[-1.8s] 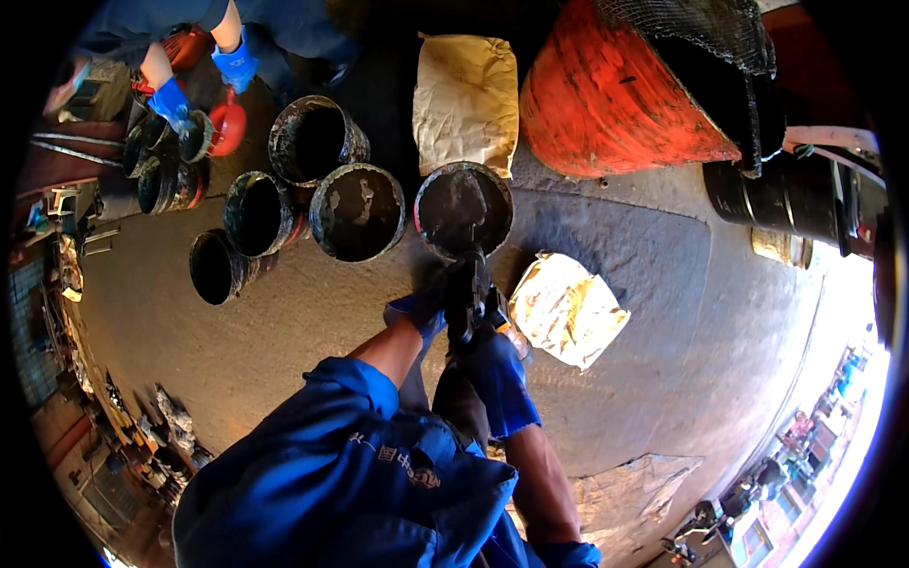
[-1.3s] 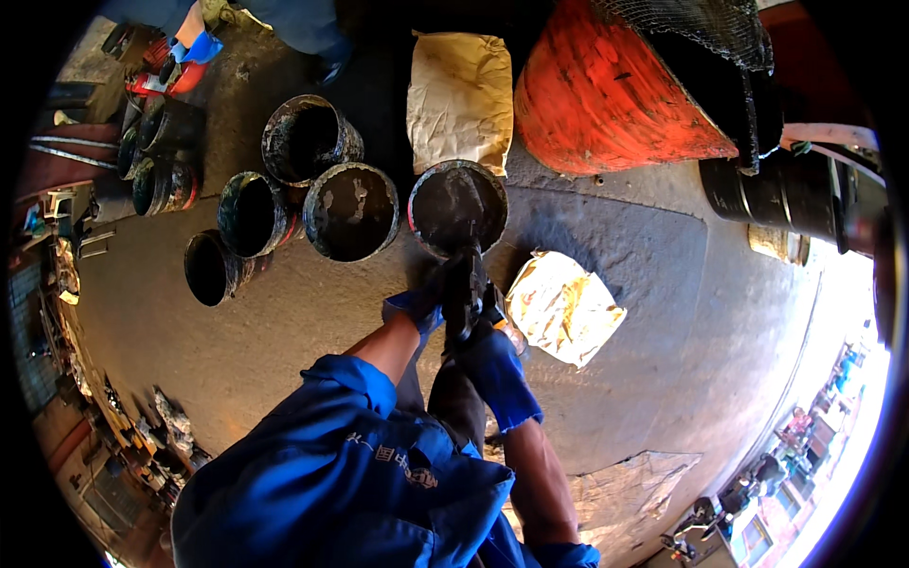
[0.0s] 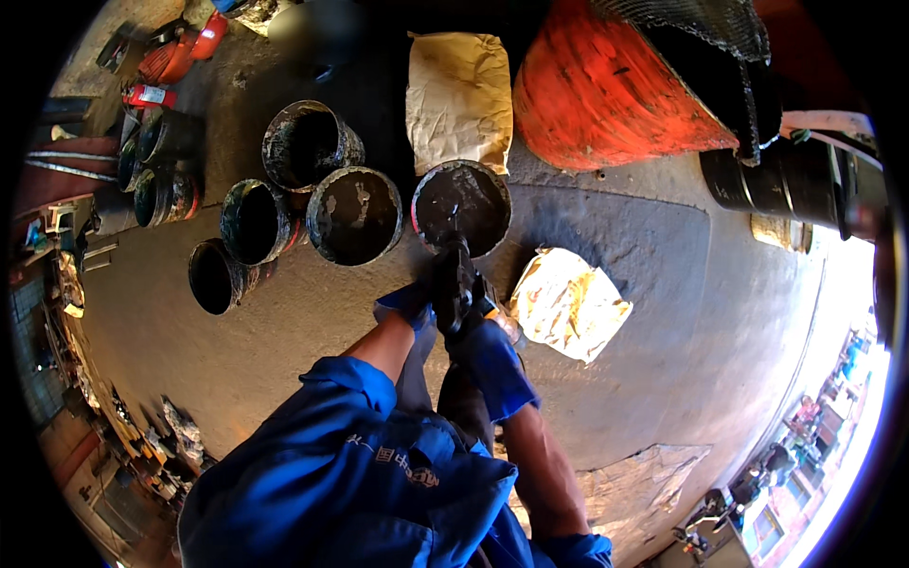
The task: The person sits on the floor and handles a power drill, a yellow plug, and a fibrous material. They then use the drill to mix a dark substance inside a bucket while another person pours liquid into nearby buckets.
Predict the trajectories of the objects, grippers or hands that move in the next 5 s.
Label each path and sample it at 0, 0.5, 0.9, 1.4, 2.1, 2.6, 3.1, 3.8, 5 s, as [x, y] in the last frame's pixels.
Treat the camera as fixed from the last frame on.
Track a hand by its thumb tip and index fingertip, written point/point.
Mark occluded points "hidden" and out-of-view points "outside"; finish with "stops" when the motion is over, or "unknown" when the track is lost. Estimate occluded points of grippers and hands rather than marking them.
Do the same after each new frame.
left hand: [446, 249]/[446, 243] [448, 252]/[465, 249] [447, 252]/[459, 252] [447, 248]/[463, 250] [443, 251]/[456, 255] [442, 257]/[452, 261] stops

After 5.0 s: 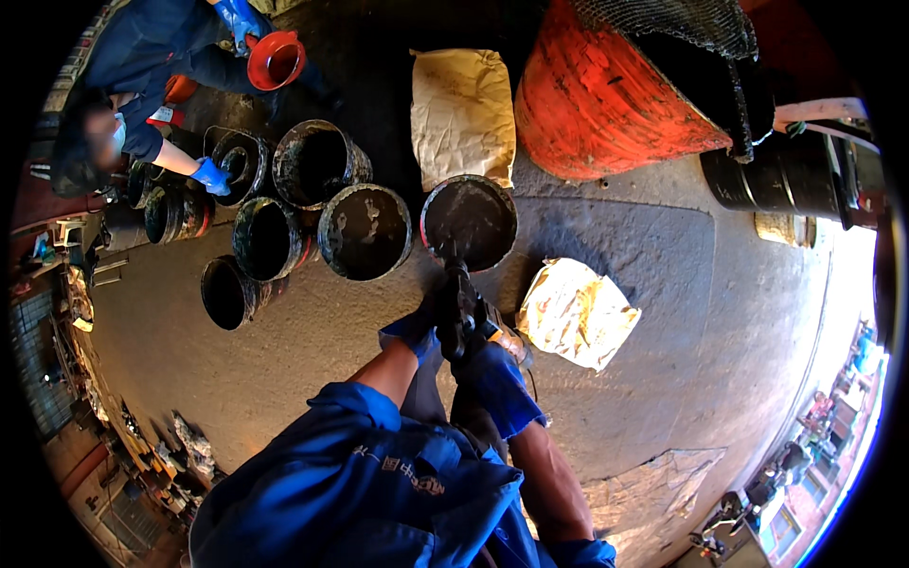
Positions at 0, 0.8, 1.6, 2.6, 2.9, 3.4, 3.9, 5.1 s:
power drill with mixing paddle: [459, 312] [465, 315] [467, 317] [475, 319] [474, 319] [476, 321] [471, 317] [486, 322]
left hand: [449, 276]/[461, 276] [455, 280]/[468, 279] [457, 282]/[471, 280] [473, 282]/[479, 291] [472, 280]/[481, 288] [469, 279]/[472, 287] [457, 280]/[463, 279] [479, 283]/[492, 291]
right hand: [457, 353]/[464, 334] [466, 356]/[473, 340] [472, 358]/[475, 348] [479, 365]/[484, 357] [475, 363]/[485, 355] [478, 365]/[489, 358] [475, 363]/[484, 353] [484, 365]/[493, 356]

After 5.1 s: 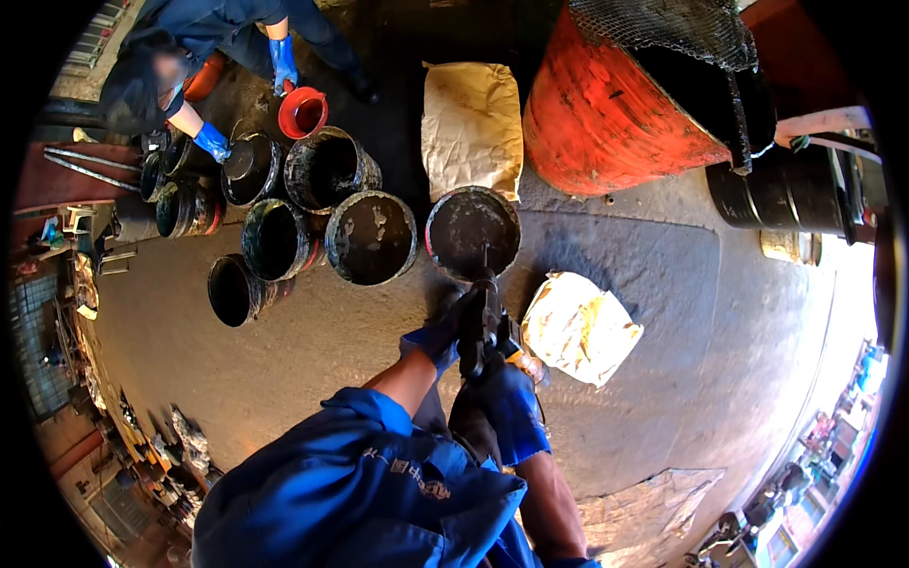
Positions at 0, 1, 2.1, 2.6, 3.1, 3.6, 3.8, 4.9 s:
power drill with mixing paddle: [483, 329] [478, 331] [479, 333] [471, 331] [473, 337] [469, 335] [469, 335] [462, 333]
left hand: [478, 291]/[490, 300] [474, 292]/[484, 301] [469, 293]/[484, 298] [467, 290]/[479, 298] [467, 294]/[477, 300] [459, 294]/[472, 308] [459, 296]/[475, 304] [456, 294]/[467, 303]
right hand: [478, 371]/[489, 363] [478, 382]/[488, 374] [473, 381]/[486, 374] [470, 385]/[483, 375] [470, 383]/[480, 373] [469, 385]/[481, 373] [467, 383]/[484, 371] [459, 392]/[479, 376]

